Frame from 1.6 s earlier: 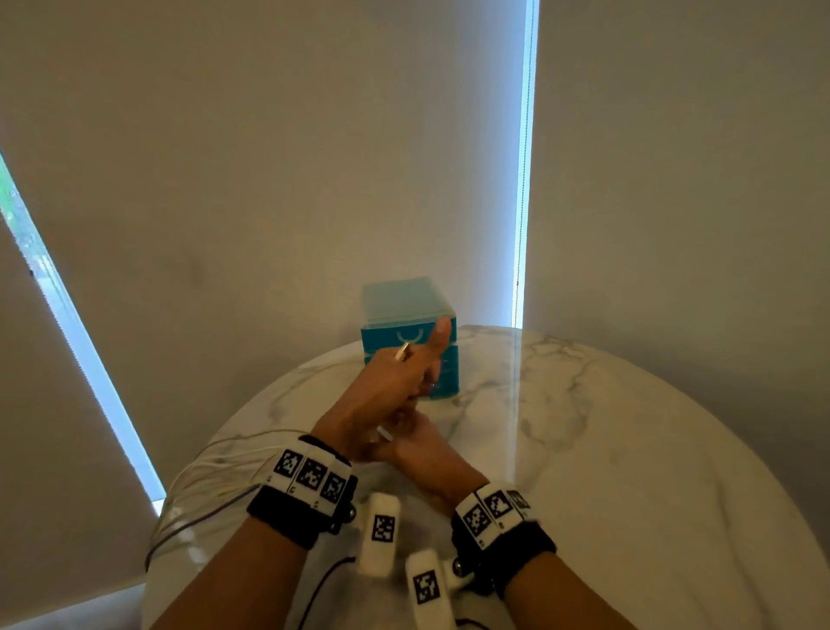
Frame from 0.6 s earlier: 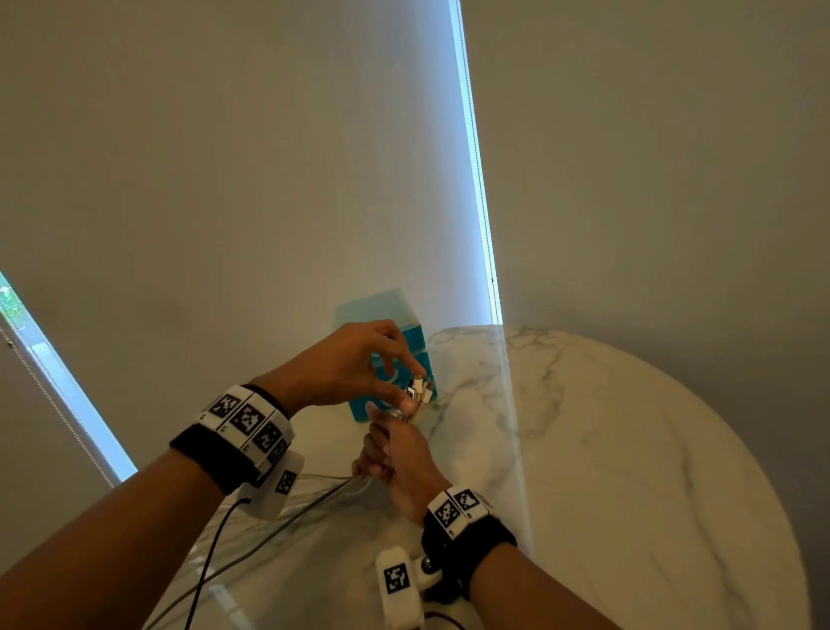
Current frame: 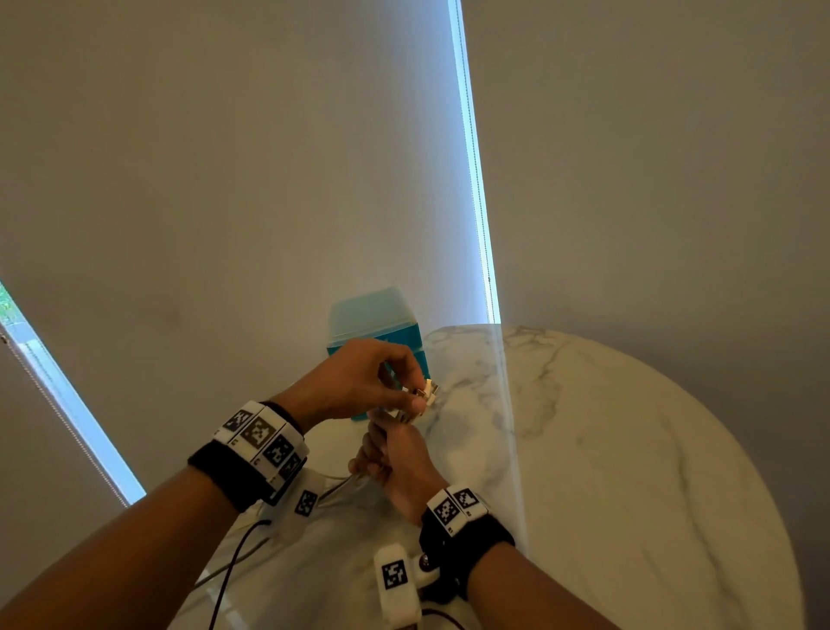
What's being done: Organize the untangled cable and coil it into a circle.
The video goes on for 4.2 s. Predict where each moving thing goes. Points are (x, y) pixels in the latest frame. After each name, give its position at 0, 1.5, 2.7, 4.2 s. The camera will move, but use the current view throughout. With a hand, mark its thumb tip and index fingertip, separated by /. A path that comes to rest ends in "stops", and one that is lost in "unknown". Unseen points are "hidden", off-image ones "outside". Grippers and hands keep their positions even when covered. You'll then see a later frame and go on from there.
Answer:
bundle of mostly white cables: (402, 416) (384, 451) (410, 407) (411, 403)
left hand: (423, 405)/(418, 388) (475, 358)/(458, 399) (435, 319)/(437, 373) (410, 385)/(416, 386)
right hand: (372, 413)/(382, 441) (378, 416)/(379, 432) (372, 422)/(394, 423) (363, 422)/(370, 407)

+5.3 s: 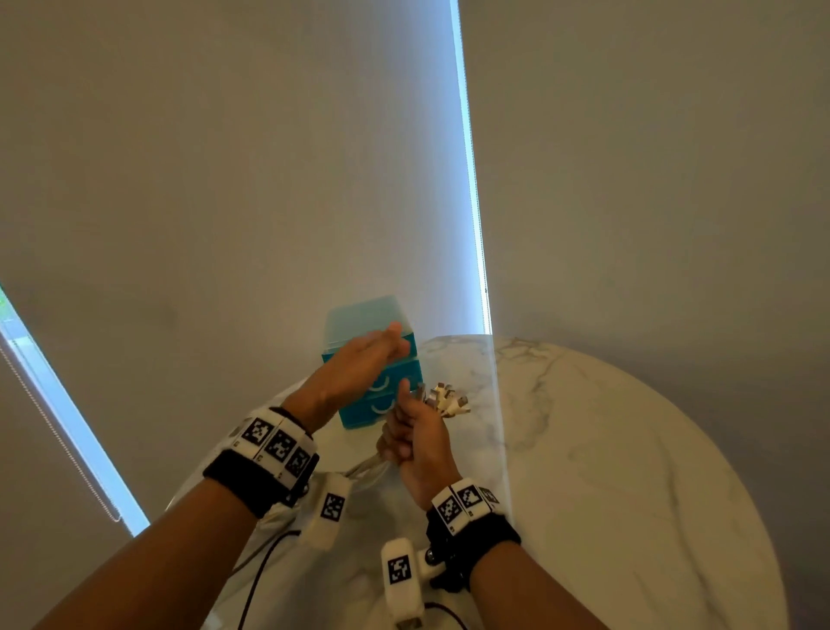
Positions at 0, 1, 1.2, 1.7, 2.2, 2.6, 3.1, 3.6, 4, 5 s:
bundle of mostly white cables: (428, 410) (400, 399) (388, 407) (378, 433) (376, 448) (359, 420) (363, 373) (420, 424) (417, 418) (417, 417)
left hand: (397, 323)/(412, 357) (370, 390)/(369, 404) (363, 394)/(356, 408) (365, 414)/(356, 442) (371, 395)/(358, 421) (341, 370)/(325, 422) (318, 370)/(325, 427) (399, 404)/(392, 414) (423, 382)/(441, 366) (438, 366)/(422, 368)
right hand: (401, 387)/(392, 413) (441, 347)/(404, 378) (438, 316)/(443, 313) (349, 353)/(335, 421) (355, 367)/(355, 459) (349, 369)/(356, 413) (416, 347)/(378, 370) (400, 383)/(388, 415) (386, 402)/(387, 421) (379, 422)/(379, 440)

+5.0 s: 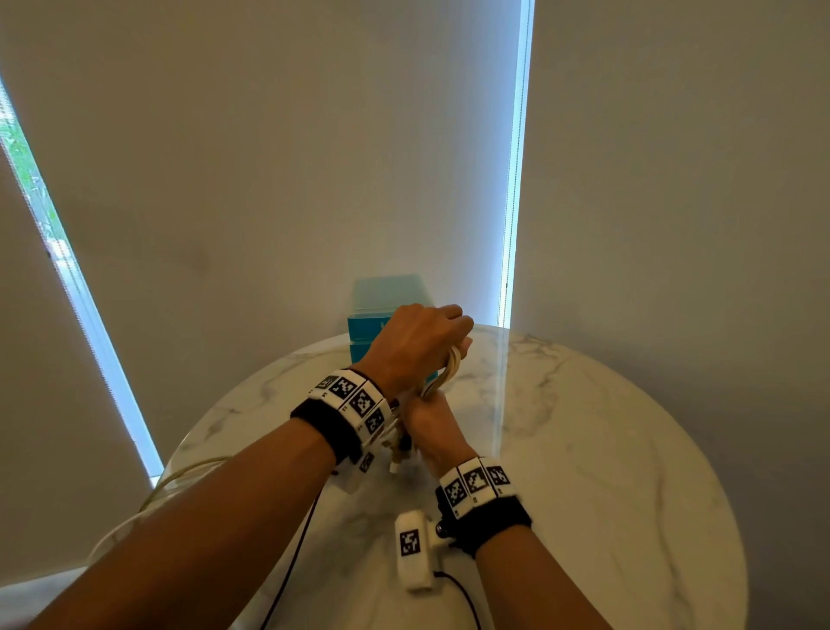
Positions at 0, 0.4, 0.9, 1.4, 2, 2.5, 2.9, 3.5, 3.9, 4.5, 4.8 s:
bundle of mostly white cables: (433, 387) (436, 390) (439, 413) (441, 405) (445, 407) (475, 402) (475, 391) (451, 410) (393, 431) (397, 415) (400, 412)
left hand: (460, 344)/(446, 343) (462, 344)/(452, 345) (413, 458)/(405, 407) (420, 382)/(382, 432) (366, 351)/(334, 374) (462, 395)/(443, 450) (445, 414)/(419, 413) (417, 377)/(394, 408) (425, 333)/(416, 362) (385, 395)/(395, 373) (389, 390)/(402, 372)
right hand: (396, 387)/(395, 402) (408, 383)/(399, 394) (453, 366)/(451, 396) (461, 344)/(455, 384) (474, 348)/(465, 383) (476, 360)/(465, 387) (499, 341)/(457, 366) (471, 328)/(460, 374) (420, 343)/(359, 390) (382, 437)/(367, 440) (384, 432)/(369, 434)

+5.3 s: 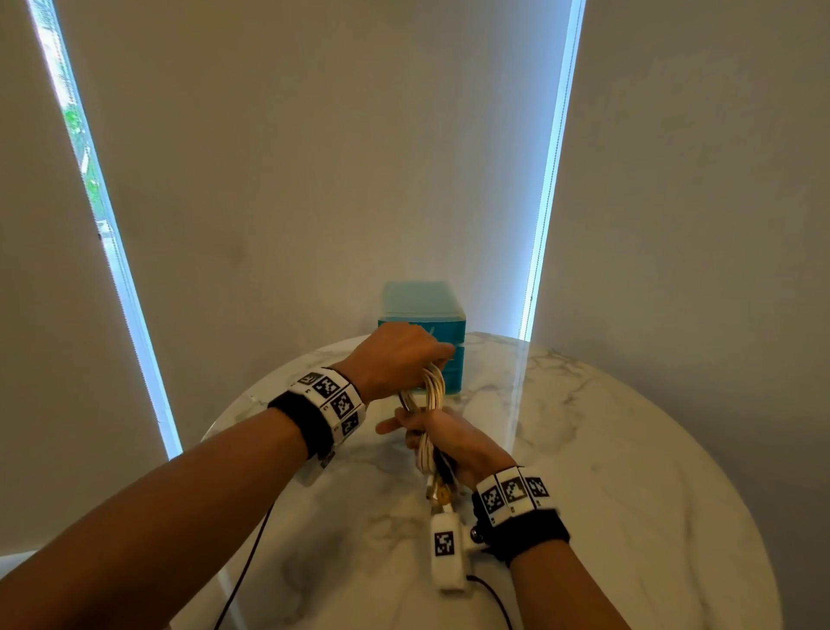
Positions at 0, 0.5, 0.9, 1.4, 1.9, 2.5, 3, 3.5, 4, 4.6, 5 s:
bundle of mostly white cables: (432, 409) (449, 399) (452, 399) (447, 397) (442, 394) (470, 401) (475, 400) (491, 392) (511, 394) (518, 381) (522, 372)
left hand: (433, 375)/(433, 368) (447, 365)/(452, 358) (458, 370)/(467, 370) (461, 359)/(470, 360) (447, 353)/(441, 346) (470, 376)/(448, 341) (446, 424)/(433, 435) (432, 395)/(422, 400) (417, 378)/(413, 387) (430, 385)/(421, 402) (406, 373)/(416, 347)
right hand: (400, 414)/(387, 422) (404, 396)/(405, 409) (400, 398)/(416, 411) (410, 390)/(409, 404) (407, 388)/(421, 388) (466, 361)/(449, 358) (490, 360)/(461, 373) (509, 360)/(503, 368) (546, 362)/(538, 366) (555, 340)/(547, 351) (560, 330)/(556, 344)

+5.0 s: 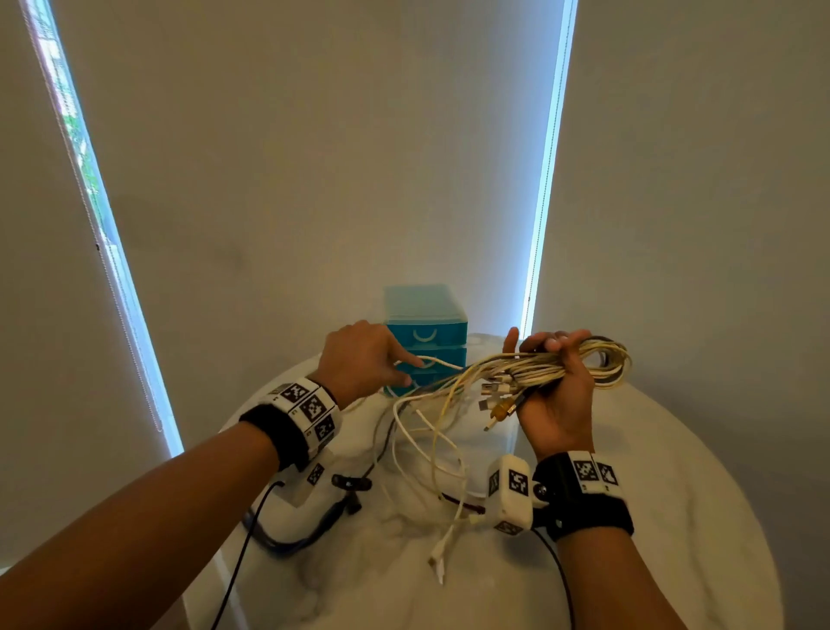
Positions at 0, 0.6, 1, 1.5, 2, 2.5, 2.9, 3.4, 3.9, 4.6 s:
bundle of mostly white cables: (525, 372) (536, 377) (549, 385) (514, 365) (547, 338) (503, 364) (479, 395) (487, 390) (519, 404) (534, 403)
left hand: (411, 375)/(421, 349) (399, 299)/(379, 330) (358, 366)/(351, 368) (504, 380)/(502, 348) (426, 372)/(420, 386) (381, 344)/(349, 376) (397, 396)/(406, 394) (446, 413)/(437, 434) (449, 408)/(421, 438) (448, 394)/(414, 421)
right hand: (561, 330)/(558, 344) (573, 337)/(585, 348) (586, 343)/(590, 355) (532, 314)/(510, 338) (582, 285)/(573, 299) (515, 324)/(508, 330) (500, 354)/(482, 369) (513, 348)/(494, 367) (542, 348)/(521, 366) (551, 343)/(529, 370)

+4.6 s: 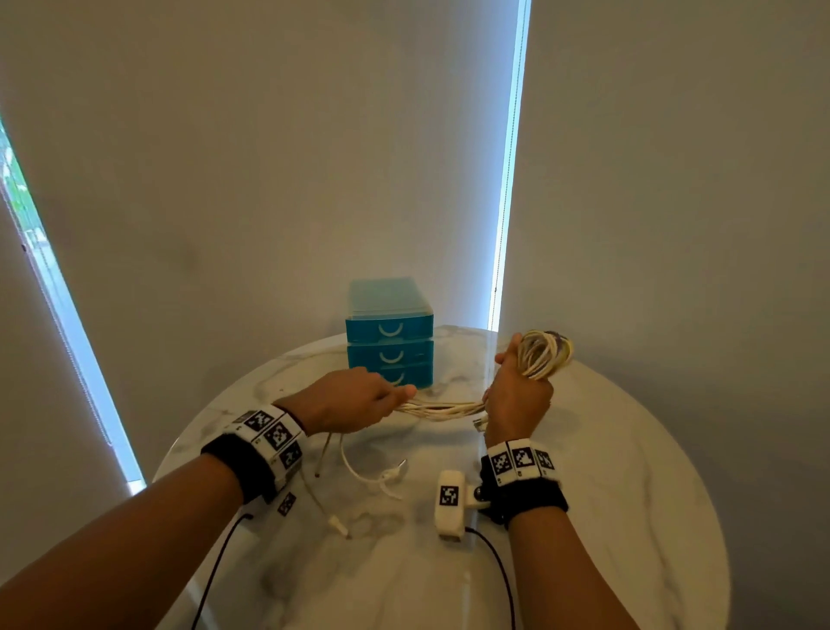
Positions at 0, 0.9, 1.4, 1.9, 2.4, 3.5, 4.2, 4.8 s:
bundle of mostly white cables: (499, 392) (399, 412) (427, 398) (445, 403) (454, 402) (456, 406) (450, 392) (454, 380)
left hand: (413, 389)/(381, 417) (417, 359)/(384, 385) (394, 338)/(377, 366) (425, 318)/(418, 344) (435, 354)/(447, 346) (445, 373)/(455, 362) (475, 345)/(496, 326) (459, 348)/(476, 334)
right hand: (514, 333)/(494, 360) (365, 423)/(364, 424) (415, 429)/(414, 428) (418, 388)/(415, 409) (465, 360)/(442, 392) (436, 360)/(431, 377) (431, 362)/(439, 370) (414, 372)/(436, 373)

